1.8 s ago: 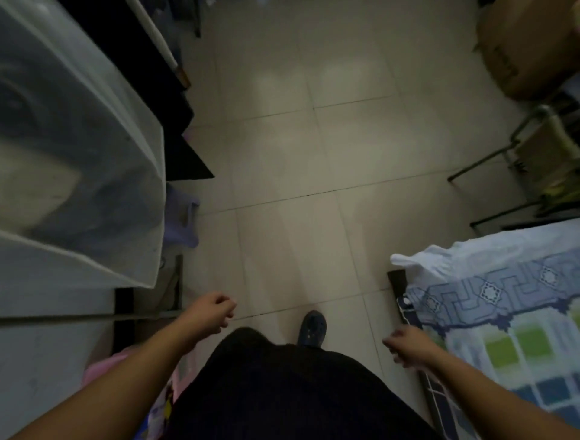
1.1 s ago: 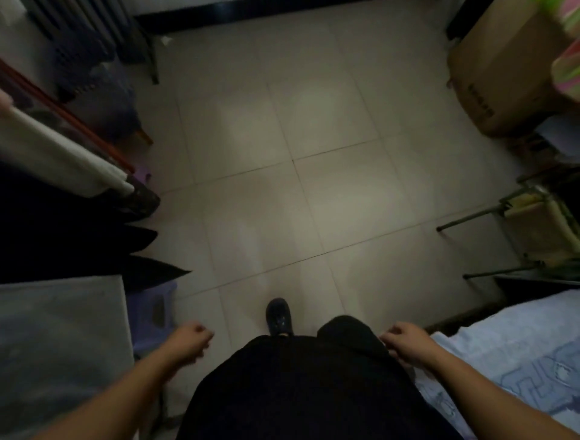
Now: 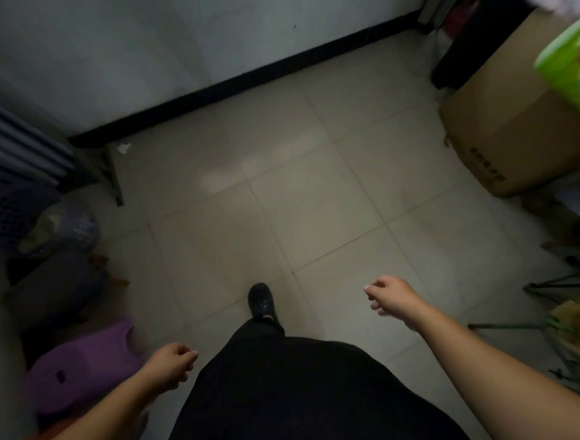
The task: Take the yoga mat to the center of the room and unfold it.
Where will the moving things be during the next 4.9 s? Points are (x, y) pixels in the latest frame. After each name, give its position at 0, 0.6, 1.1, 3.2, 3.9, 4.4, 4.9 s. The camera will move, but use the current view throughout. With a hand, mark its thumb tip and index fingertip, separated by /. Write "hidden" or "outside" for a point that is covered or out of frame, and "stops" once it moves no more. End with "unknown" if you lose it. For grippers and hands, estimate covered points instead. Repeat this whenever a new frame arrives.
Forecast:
left hand: (192, 355)/(191, 365) (265, 147)/(262, 155) (316, 92)/(314, 98) outside outside outside outside
right hand: (365, 289)/(369, 296) (394, 253)/(396, 260) (429, 113)/(431, 117) outside outside outside outside

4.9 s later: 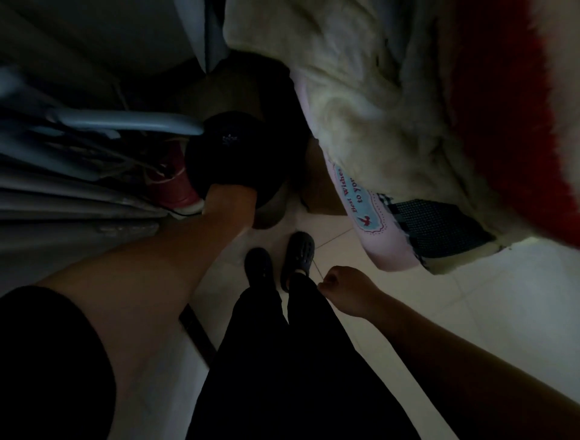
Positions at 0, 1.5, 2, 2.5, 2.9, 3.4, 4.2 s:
black yoga mat: (238, 163) (276, 256) (353, 290) (459, 330) (510, 345) (560, 394) outside
left hand: (245, 209)/(242, 207) (294, 363)/(297, 348) (406, 433)/(401, 409) outside outside outside outside
right hand: (323, 282)/(325, 282) outside outside outside outside outside outside

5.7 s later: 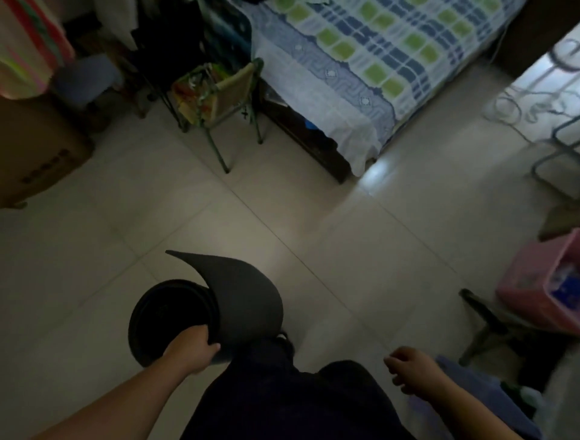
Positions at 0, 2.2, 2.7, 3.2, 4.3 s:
black yoga mat: (210, 308) (229, 265) (227, 266) (228, 268) (233, 262)
right hand: (386, 363)/(391, 373) (275, 261)/(281, 258) (277, 260)/(283, 248) (285, 244)/(287, 242) (271, 276)/(257, 262)

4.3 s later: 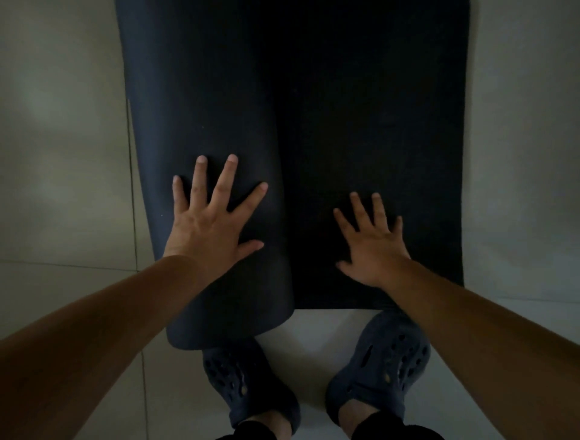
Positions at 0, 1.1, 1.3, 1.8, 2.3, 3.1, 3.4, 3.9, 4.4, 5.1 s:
black yoga mat: (290, 163) (264, 156) (269, 163) (270, 163) (257, 170) (264, 177) (239, 177) (186, 166) (158, 159) (115, 151)
left hand: (262, 243)/(259, 181) (119, 297)/(155, 245) (84, 306)/(109, 248) (28, 314)/(27, 257) outside (72, 230)/(93, 201) outside/(3, 212) outside outside outside
right hand: (336, 265)/(337, 208) (270, 255)/(303, 212) (178, 265)/(190, 225) (125, 264)/(154, 237) (94, 287)/(126, 249) (112, 262)/(127, 209) (95, 267)/(126, 209) (22, 230)/(28, 184) outside outside

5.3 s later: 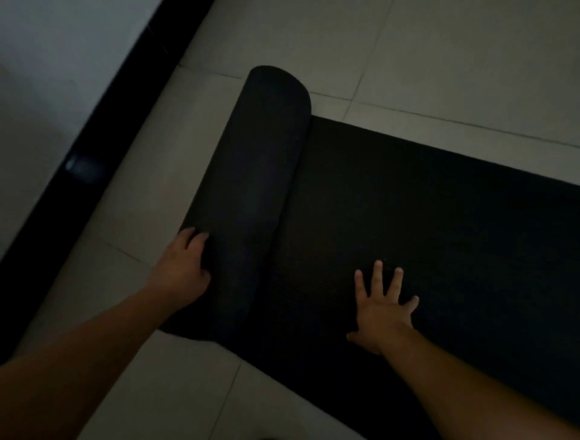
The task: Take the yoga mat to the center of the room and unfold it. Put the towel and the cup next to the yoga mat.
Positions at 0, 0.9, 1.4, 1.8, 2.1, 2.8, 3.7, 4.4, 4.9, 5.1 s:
black yoga mat: (367, 254) (317, 247) (264, 233) (244, 219) (255, 227) (543, 290) stops
left hand: (207, 272)/(202, 232) (203, 243)/(203, 218) (148, 223)/(155, 198) (126, 233)/(123, 200) (135, 231)/(128, 207) (169, 329)/(161, 333) unknown
right hand: (347, 341)/(359, 273) (331, 322)/(360, 269) (244, 291)/(279, 238) (242, 289)/(279, 236) (252, 292)/(278, 238) (318, 409)/(340, 394) unknown

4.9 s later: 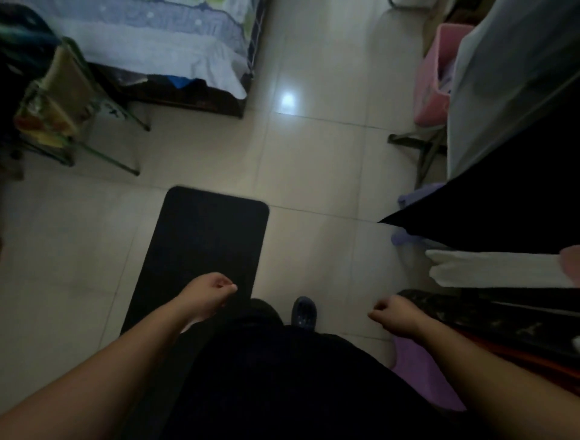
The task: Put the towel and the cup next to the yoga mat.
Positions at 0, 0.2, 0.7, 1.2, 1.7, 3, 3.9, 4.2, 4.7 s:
left hand: (237, 286)/(238, 288) (231, 270)/(230, 274) (213, 151)/(207, 154) (270, 72)/(265, 81) (273, 10)/(270, 19) outside outside outside outside
right hand: (368, 315)/(377, 327) (356, 267)/(362, 271) (374, 183)/(384, 189) (387, 136)/(392, 135) outside outside outside outside outside

